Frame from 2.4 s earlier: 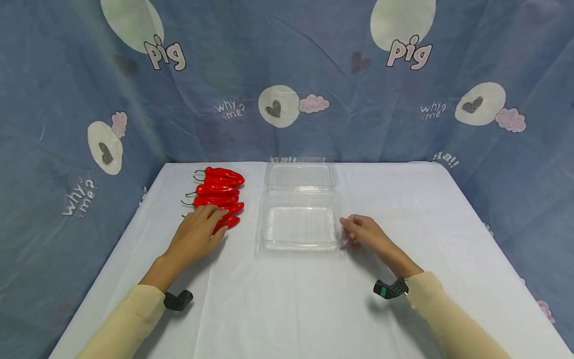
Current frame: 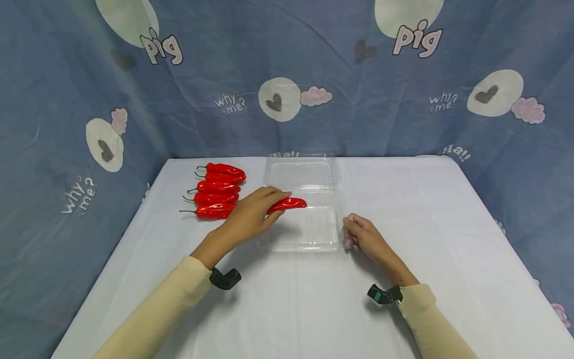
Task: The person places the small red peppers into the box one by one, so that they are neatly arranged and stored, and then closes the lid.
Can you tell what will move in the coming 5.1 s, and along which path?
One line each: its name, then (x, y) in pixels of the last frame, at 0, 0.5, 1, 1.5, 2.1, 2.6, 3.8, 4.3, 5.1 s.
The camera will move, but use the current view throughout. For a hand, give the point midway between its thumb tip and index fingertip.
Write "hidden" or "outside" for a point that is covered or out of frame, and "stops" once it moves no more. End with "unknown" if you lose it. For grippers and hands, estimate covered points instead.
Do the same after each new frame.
red chili pepper: (283, 204) (303, 207) (313, 212) (314, 212) (314, 214) (314, 214) (311, 220) stops
left hand: (279, 205) (296, 207) (301, 214) (302, 214) (302, 215) (301, 215) (256, 192) (226, 200) (222, 214)

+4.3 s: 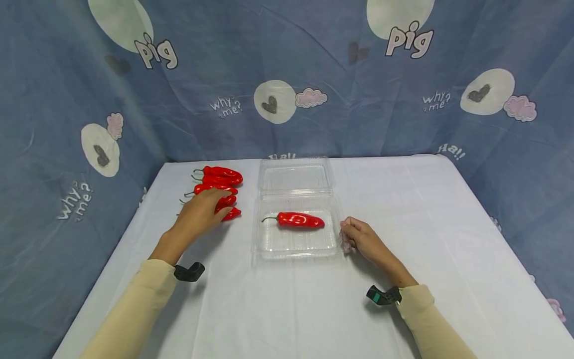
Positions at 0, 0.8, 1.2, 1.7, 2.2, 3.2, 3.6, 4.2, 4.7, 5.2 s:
red chili pepper: (227, 213) (220, 216) (219, 216) (219, 217) (219, 209) (248, 211) (266, 214) (297, 221) (307, 228) (307, 230)
left hand: (223, 203) (219, 217) (219, 217) (220, 216) (223, 207) (251, 211) (269, 215) (297, 223) (305, 228) (303, 231)

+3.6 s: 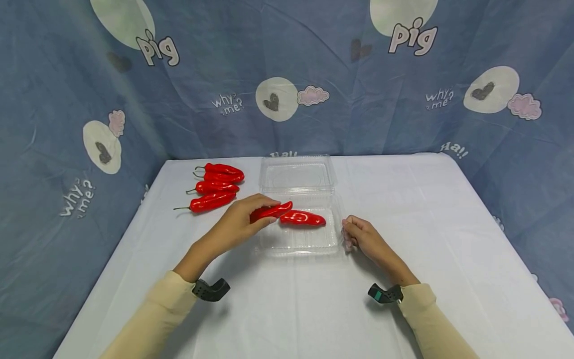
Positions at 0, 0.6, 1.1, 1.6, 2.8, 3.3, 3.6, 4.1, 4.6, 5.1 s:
red chili pepper: (268, 212) (299, 219) (308, 226) (308, 228) (308, 226) (306, 226) (301, 235) stops
left hand: (270, 213) (298, 221) (306, 227) (305, 230) (304, 227) (301, 223) (296, 219) (280, 211) (256, 203) (233, 200)

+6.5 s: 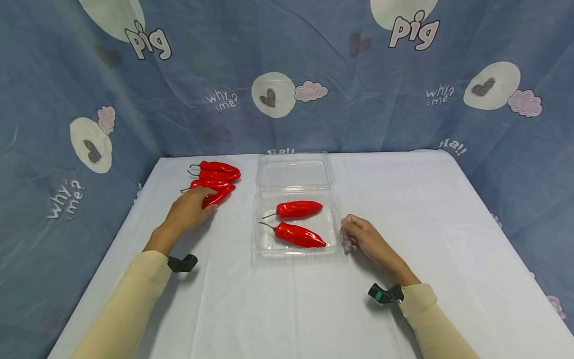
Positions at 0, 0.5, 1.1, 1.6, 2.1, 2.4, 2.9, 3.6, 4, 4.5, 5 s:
red chili pepper: (214, 198) (214, 200) (215, 201) (214, 200) (213, 199) (214, 196) (221, 196) (250, 198) (273, 202) (296, 209) (304, 217)
left hand: (208, 201) (208, 202) (207, 203) (207, 202) (208, 198) (211, 196) (219, 196) (247, 199) (269, 204) (288, 212) (297, 219)

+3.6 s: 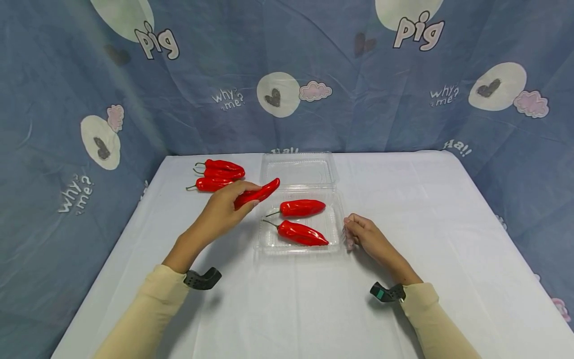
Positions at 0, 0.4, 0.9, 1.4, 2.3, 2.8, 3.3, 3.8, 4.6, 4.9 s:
red chili pepper: (254, 195) (277, 200) (299, 207) (307, 215) (309, 222) (309, 224) stops
left hand: (251, 197) (273, 202) (292, 210) (300, 218) (302, 226) (301, 224) (293, 214) (275, 199) (245, 186) (233, 184)

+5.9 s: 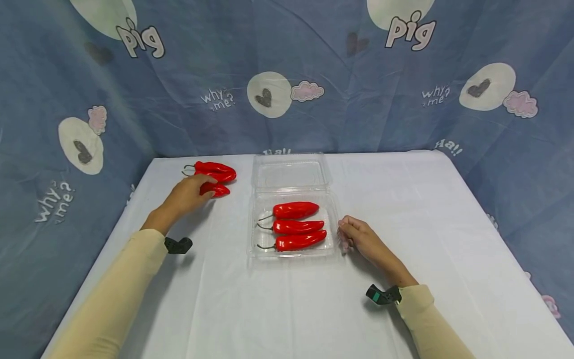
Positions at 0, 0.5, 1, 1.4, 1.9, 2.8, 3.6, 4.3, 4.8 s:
red chili pepper: (211, 189) (211, 196) (210, 200) (210, 201) (209, 201) (213, 198) (225, 197) (242, 197) (261, 200)
left hand: (207, 189) (210, 197) (209, 200) (209, 201) (207, 200) (212, 198) (224, 197) (242, 198) (261, 201)

